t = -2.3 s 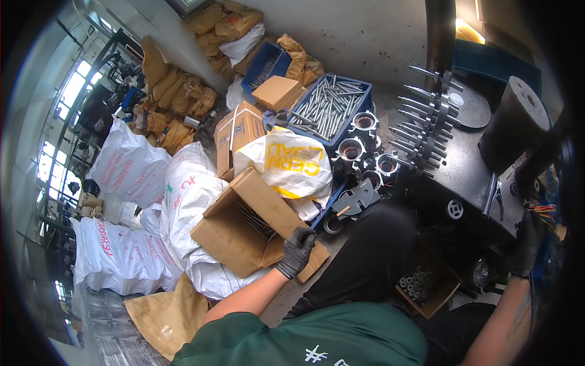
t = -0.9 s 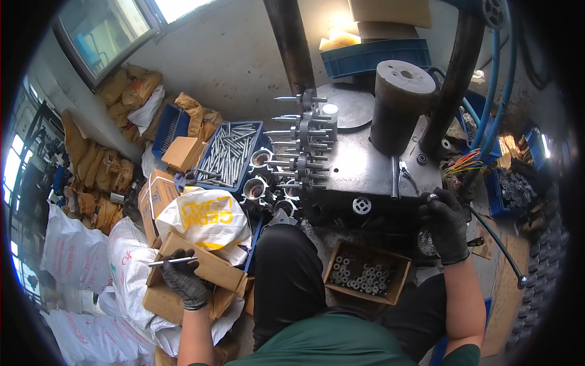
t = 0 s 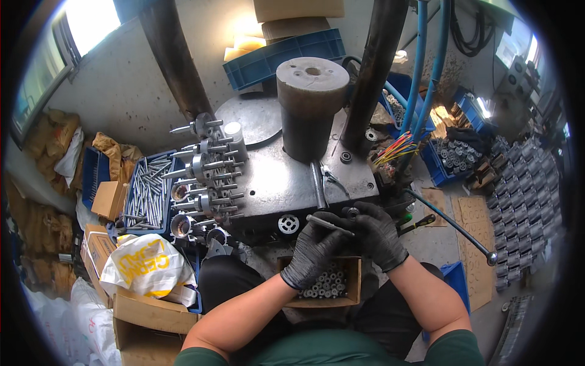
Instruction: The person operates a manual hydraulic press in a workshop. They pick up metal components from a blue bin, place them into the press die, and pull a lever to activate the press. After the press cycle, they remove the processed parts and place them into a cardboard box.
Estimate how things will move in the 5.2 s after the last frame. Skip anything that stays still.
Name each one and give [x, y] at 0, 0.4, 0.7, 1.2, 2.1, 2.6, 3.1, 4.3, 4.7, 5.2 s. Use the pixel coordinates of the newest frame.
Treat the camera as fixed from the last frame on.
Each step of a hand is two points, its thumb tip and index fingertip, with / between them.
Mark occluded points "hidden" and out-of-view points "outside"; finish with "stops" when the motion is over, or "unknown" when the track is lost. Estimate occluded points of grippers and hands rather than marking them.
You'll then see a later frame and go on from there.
slim steel shaft: [330, 225] [319, 220] [332, 223] [344, 234] [326, 224] [267, 225] [307, 236] [331, 219] [331, 219] [322, 219]
round metal rotor with holes: [288, 224] [288, 224] [288, 224] [288, 224] [288, 224] [288, 224] hidden [325, 73] [319, 71] [315, 69]
small metal ring: [353, 211] [346, 212] [354, 203] [354, 207] [325, 229] [271, 227] [307, 235] [330, 214] [330, 215] [322, 214]
left hand: [345, 232]/[343, 219] [324, 222]/[329, 212] [335, 231]/[336, 215] [341, 239]/[342, 228] [330, 234]/[331, 217] [262, 224]/[278, 222] [315, 250]/[311, 225] [335, 224]/[327, 208] [337, 225]/[325, 205] [329, 231]/[325, 207]
right hand: [357, 218]/[352, 205] [355, 212]/[347, 204] [360, 206]/[355, 200] [359, 202]/[350, 197] [325, 222]/[314, 219] [299, 223]/[295, 227] [320, 267]/[319, 256] [338, 75]/[335, 69] [328, 80]/[326, 76] [388, 113]/[381, 112]

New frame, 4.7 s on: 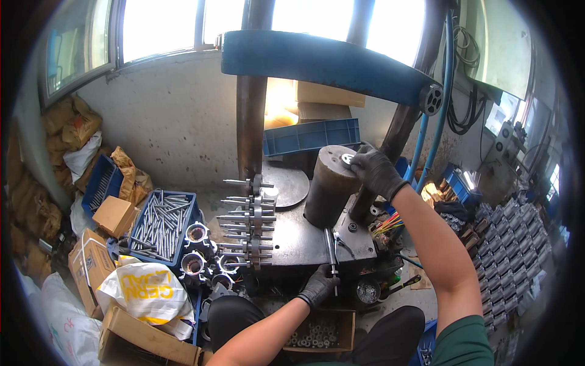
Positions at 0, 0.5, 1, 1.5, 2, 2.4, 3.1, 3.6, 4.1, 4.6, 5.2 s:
slim steel shaft: [335, 276] [327, 275] [324, 256] [328, 147] [337, 139] [332, 142] [342, 142] [344, 142] [345, 142] [342, 145] [341, 147]
small metal ring: [335, 273] [328, 272] [324, 254] [325, 144] [337, 133] hidden hidden hidden hidden hidden hidden
steel tube sleeve: [330, 247] [325, 246] [322, 224] [295, 119] [331, 105] [332, 106] [342, 110] [345, 114] [347, 113] [344, 112] [341, 119]
blue press lever with ball knob: [419, 264] [419, 264] [444, 271] [455, 237] [454, 237] [440, 265] [428, 283] [428, 282] [447, 241] [423, 283] [429, 278]
left hand: [340, 281]/[330, 265] [333, 285]/[330, 267] [328, 260]/[325, 236] [336, 152]/[328, 137] [336, 143]/[339, 131] [339, 144]/[334, 135] [345, 143]/[341, 133] [346, 144]/[343, 135] [349, 142]/[340, 135] [342, 139]/[346, 136] [337, 140]/[342, 139]
right hand: [352, 166]/[351, 163] [394, 195]/[389, 194] [451, 282]/[455, 275] [452, 196]/[461, 182] [450, 202]/[454, 197] [444, 284]/[445, 272] [426, 321]/[432, 322] [429, 319]/[434, 317] [464, 207]/[465, 198] [427, 327]/[430, 324] [435, 314]/[434, 309]

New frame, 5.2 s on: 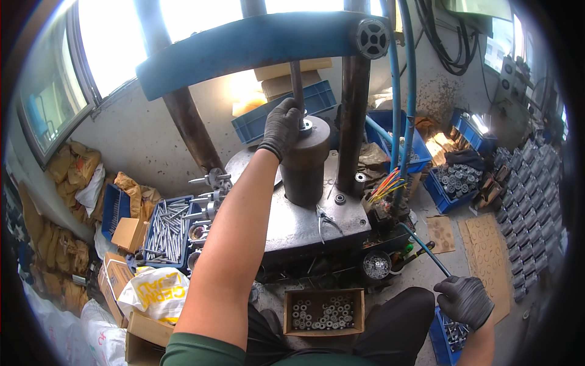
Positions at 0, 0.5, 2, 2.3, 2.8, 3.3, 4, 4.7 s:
slim steel shaft: [303, 116] [302, 117] hidden hidden hidden [323, 265] [304, 287] [213, 231]
round metal rotor with holes: [305, 125] [305, 125] [309, 126] [310, 127] [318, 203] [323, 265] [305, 289] [210, 232]
steel tube sleeve: [297, 86] [298, 88] [299, 91] [300, 87] [332, 214] [317, 229] [311, 224] [311, 224]
blue press lever with ball knob: [430, 253] [430, 253] [439, 204] [436, 193] [437, 201] [433, 241] [444, 243] [444, 243]
left hand: [295, 110]/[303, 107] [296, 112]/[304, 108] [297, 115]/[304, 107] [306, 117]/[306, 109] [334, 215]/[334, 198] [327, 247]/[328, 248] [311, 286]/[309, 279] [197, 232]/[204, 230]
right hand: [441, 297]/[440, 290] [442, 297]/[441, 291] [459, 147]/[459, 143] [447, 133]/[447, 124] [451, 148]/[453, 141] [449, 259]/[452, 246] [350, 262]/[349, 253] [339, 261]/[338, 252]

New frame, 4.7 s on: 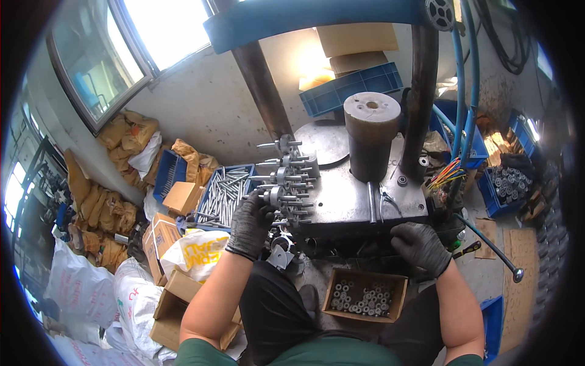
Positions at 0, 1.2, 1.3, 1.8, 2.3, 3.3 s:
left hand: [259, 196]/[266, 195] [396, 253]/[396, 249] [396, 254]/[396, 250] [403, 253]/[404, 254] [407, 236]/[416, 245] [358, 208]/[364, 206]
right hand: [395, 241]/[395, 232] [416, 260]/[421, 252] [418, 260]/[421, 253] [433, 252]/[434, 252] [431, 249]/[432, 247] [386, 191]/[385, 186]

